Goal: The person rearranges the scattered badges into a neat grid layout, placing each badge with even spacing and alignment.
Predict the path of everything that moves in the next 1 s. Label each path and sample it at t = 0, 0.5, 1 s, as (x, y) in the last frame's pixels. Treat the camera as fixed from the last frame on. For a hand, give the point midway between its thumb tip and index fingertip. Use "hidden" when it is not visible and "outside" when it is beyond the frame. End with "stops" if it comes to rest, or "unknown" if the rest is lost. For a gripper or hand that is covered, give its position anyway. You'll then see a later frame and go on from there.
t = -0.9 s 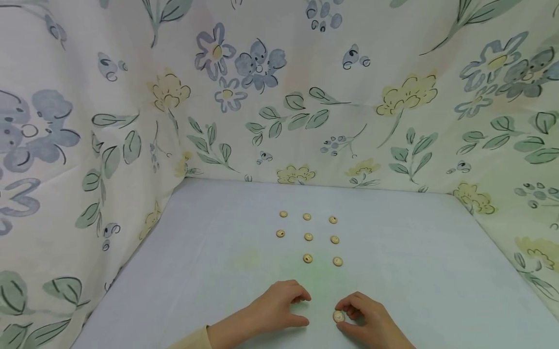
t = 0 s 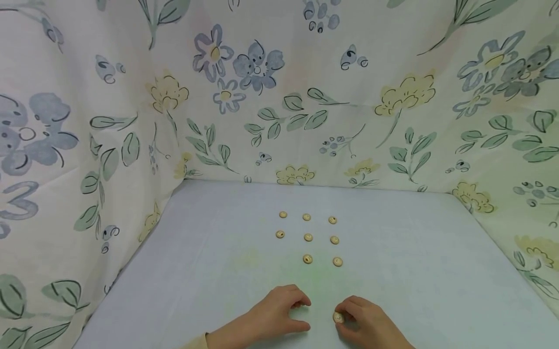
round cream badge: (338, 317) (335, 314) (306, 276)
right hand: (336, 324) (333, 318) (307, 282)

